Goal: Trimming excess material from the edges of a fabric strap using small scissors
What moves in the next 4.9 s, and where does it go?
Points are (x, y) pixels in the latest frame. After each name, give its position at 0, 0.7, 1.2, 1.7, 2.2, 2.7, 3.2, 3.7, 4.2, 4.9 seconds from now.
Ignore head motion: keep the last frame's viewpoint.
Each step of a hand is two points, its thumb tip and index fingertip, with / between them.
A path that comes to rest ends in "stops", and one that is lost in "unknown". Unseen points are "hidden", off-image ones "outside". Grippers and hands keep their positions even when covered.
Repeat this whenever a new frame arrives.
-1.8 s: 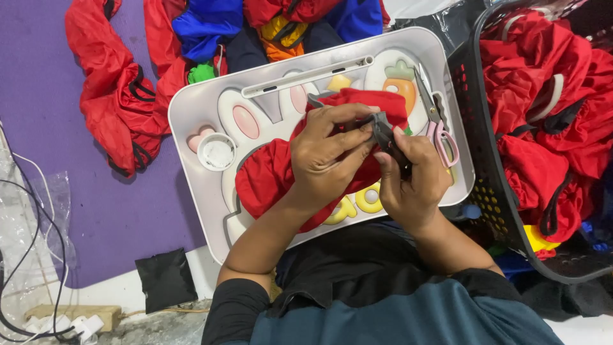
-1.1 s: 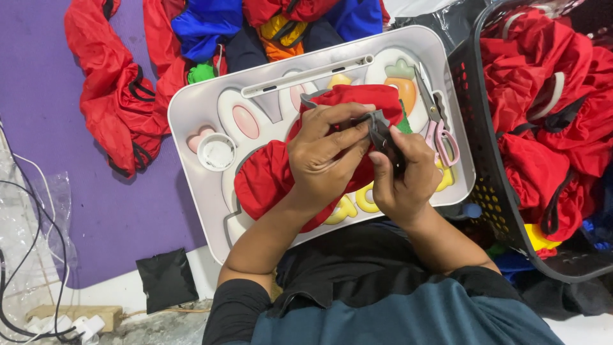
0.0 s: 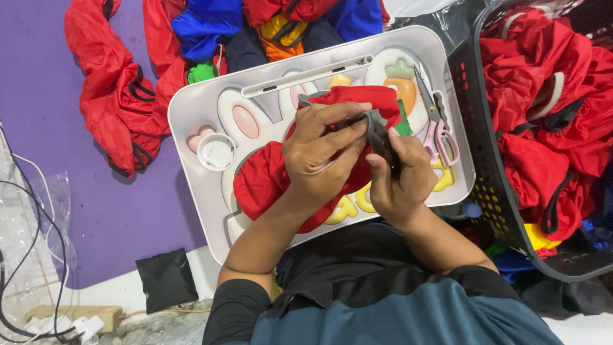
red fabric cover with gray trim: (297, 171) (297, 171) (319, 179) (318, 185) stops
small black thread snips: (385, 147) (388, 148) (393, 142) (396, 134) (385, 139) (385, 140) (380, 144) (390, 142) (383, 144) (382, 151)
left hand: (367, 129)/(370, 125) (369, 132)/(369, 124) (355, 119)/(367, 115) (368, 139)/(367, 123) (365, 147)/(372, 136) (364, 150)/(372, 138) (363, 152)/(366, 143) (370, 152)/(370, 146) (369, 154)/(368, 146) (369, 159)/(371, 154)
right hand: (372, 156)/(393, 130) (377, 149)/(392, 129) (391, 144)/(399, 119) (387, 144)/(395, 118) (394, 141)/(388, 129) (393, 145)/(389, 128) (387, 151)/(384, 130) (403, 148)/(398, 127) (394, 136)/(392, 133) (405, 133)/(385, 138)

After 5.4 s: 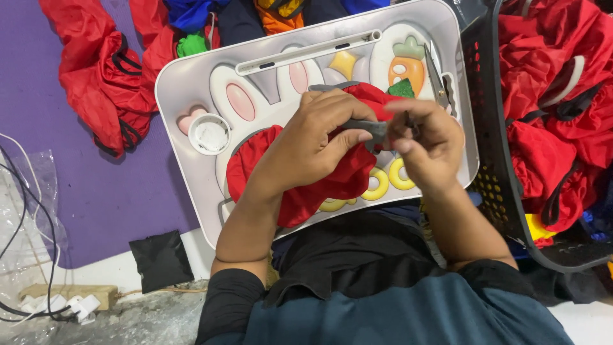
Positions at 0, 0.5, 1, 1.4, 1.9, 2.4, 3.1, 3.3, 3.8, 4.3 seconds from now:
red fabric cover with gray trim: (321, 180) (317, 173) (326, 173) (329, 173) stops
small black thread snips: (410, 127) (408, 107) (421, 122) (397, 127) (397, 130) (395, 129) (406, 128) (396, 130) (399, 131) (407, 128)
left hand: (369, 133)/(373, 129) (371, 111)/(362, 88) (378, 111)/(359, 94) (368, 108)/(351, 98) (370, 112)/(354, 101) (373, 114)/(358, 105) (385, 119)/(368, 106) (376, 116)/(360, 105) stops
right hand: (398, 139)/(388, 110) (380, 114)/(381, 109) (421, 136)/(416, 106) (389, 137)/(408, 111) (385, 139)/(404, 114) (384, 139)/(400, 115) (401, 139)/(414, 116) (387, 141)/(402, 115) (388, 141)/(407, 113) (397, 137)/(409, 115)

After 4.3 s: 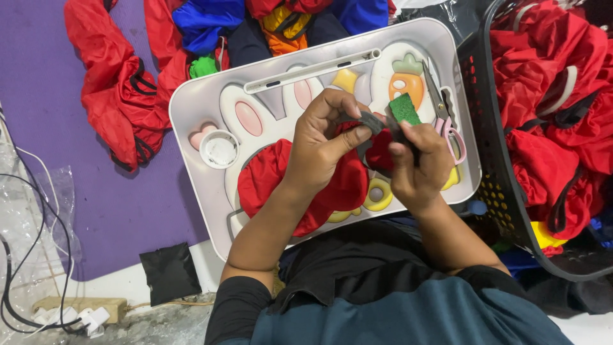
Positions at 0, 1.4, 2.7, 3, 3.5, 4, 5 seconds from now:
left hand: (372, 128)/(357, 118) (364, 121)/(369, 110) (367, 123)/(371, 120) (365, 124)/(371, 120) (366, 124)/(373, 120) (363, 121)/(370, 119) (361, 121)/(364, 117)
right hand: (393, 144)/(404, 124) (410, 143)/(416, 120) (386, 140)/(393, 114) (389, 140)/(395, 120) (386, 146)/(396, 119) (395, 146)/(409, 119) (395, 147)/(408, 125)

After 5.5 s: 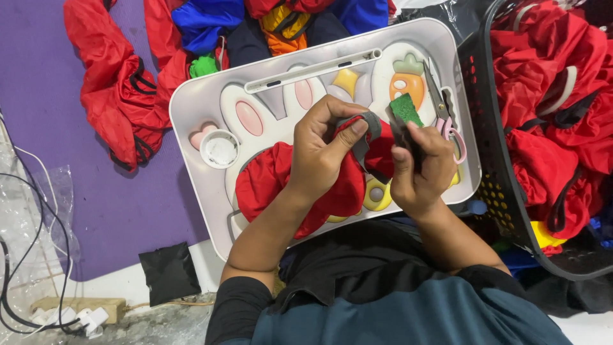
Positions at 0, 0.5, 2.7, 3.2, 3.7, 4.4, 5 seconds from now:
red fabric cover with gray trim: (328, 182) (330, 184) (329, 148) (337, 143) (341, 167) (340, 162) (338, 168)
small black thread snips: (405, 138) (412, 137) (429, 115) (434, 111) (410, 92) (399, 104) (405, 99)
left hand: (360, 121)/(362, 115) (379, 136)/(380, 120) unknown
right hand: (400, 150)/(414, 126) (398, 144)/(405, 109) (414, 124)/(407, 120) (417, 125)/(408, 121) (393, 109)/(393, 112) (382, 120)/(381, 119) (394, 115)/(390, 118)

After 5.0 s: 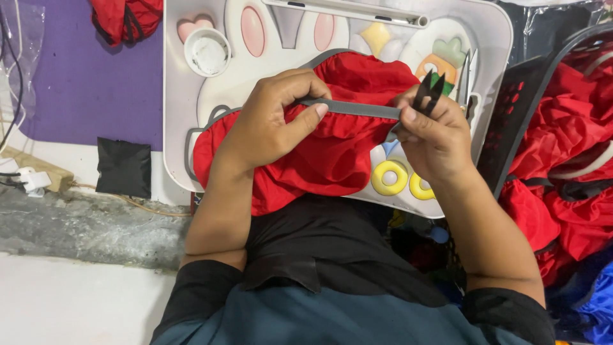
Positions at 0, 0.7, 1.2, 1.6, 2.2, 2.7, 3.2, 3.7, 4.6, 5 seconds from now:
red fabric cover with gray trim: (316, 139) (321, 138) (329, 126) (339, 124) (325, 121) (327, 127) (325, 123) (318, 131) (323, 127) (322, 120)
small black thread snips: (426, 95) (440, 132) (471, 95) (477, 87) (429, 121) (442, 103) (470, 95) (450, 132) (426, 143) (451, 103)
left hand: (324, 108)/(330, 111) (355, 121)/(359, 123) (327, 81)/(310, 92) (329, 59)/(317, 82) (366, 118)/(364, 111) (334, 105)/(326, 122) (310, 105)/(302, 109) (337, 116)/(343, 118) (344, 118)/(339, 114) (275, 174)/(251, 129)
right hand: (404, 108)/(399, 109) (405, 122)/(405, 103) (433, 94)/(432, 96) (446, 88)/(442, 91) (396, 120)/(387, 113) (409, 108)/(398, 104) (429, 97)/(424, 89) (411, 117)/(414, 98) (395, 120)/(398, 121) (416, 100)/(409, 89)

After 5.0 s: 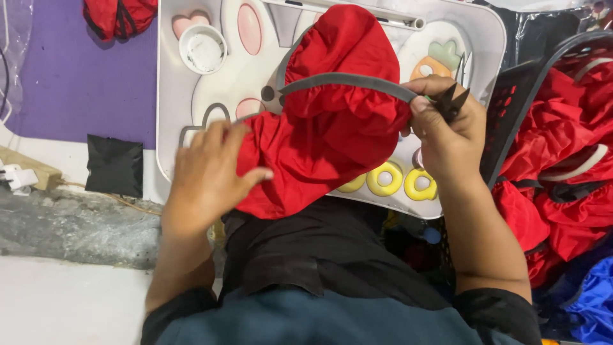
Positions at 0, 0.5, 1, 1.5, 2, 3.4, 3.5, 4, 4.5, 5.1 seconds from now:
red fabric cover with gray trim: (321, 120) (365, 108) (345, 118) (328, 126) (323, 127) (298, 127) (273, 132) (267, 135) (299, 145) (306, 146)
small black thread snips: (449, 104) (446, 104) (423, 125) (419, 129) (421, 129) (375, 122) (364, 113) (351, 192) (398, 185) (404, 185)
left hand: (272, 173)/(248, 127) (358, 182)/(359, 156) (332, 136)/(332, 137) (295, 151)/(273, 163) (286, 156)/(271, 167) (243, 148)/(253, 149) (208, 153)/(216, 157) (264, 187)/(272, 184) (292, 188)/(292, 200) (285, 190)/(291, 198)
right hand: (415, 101)/(408, 90) (408, 113)/(404, 91) (383, 136)/(382, 120) (375, 138)/(379, 119) (378, 136)/(382, 117) (345, 122)/(339, 125) (330, 117)/(323, 119) (315, 182)/(310, 172) (367, 182)/(360, 181) (377, 183)/(368, 185)

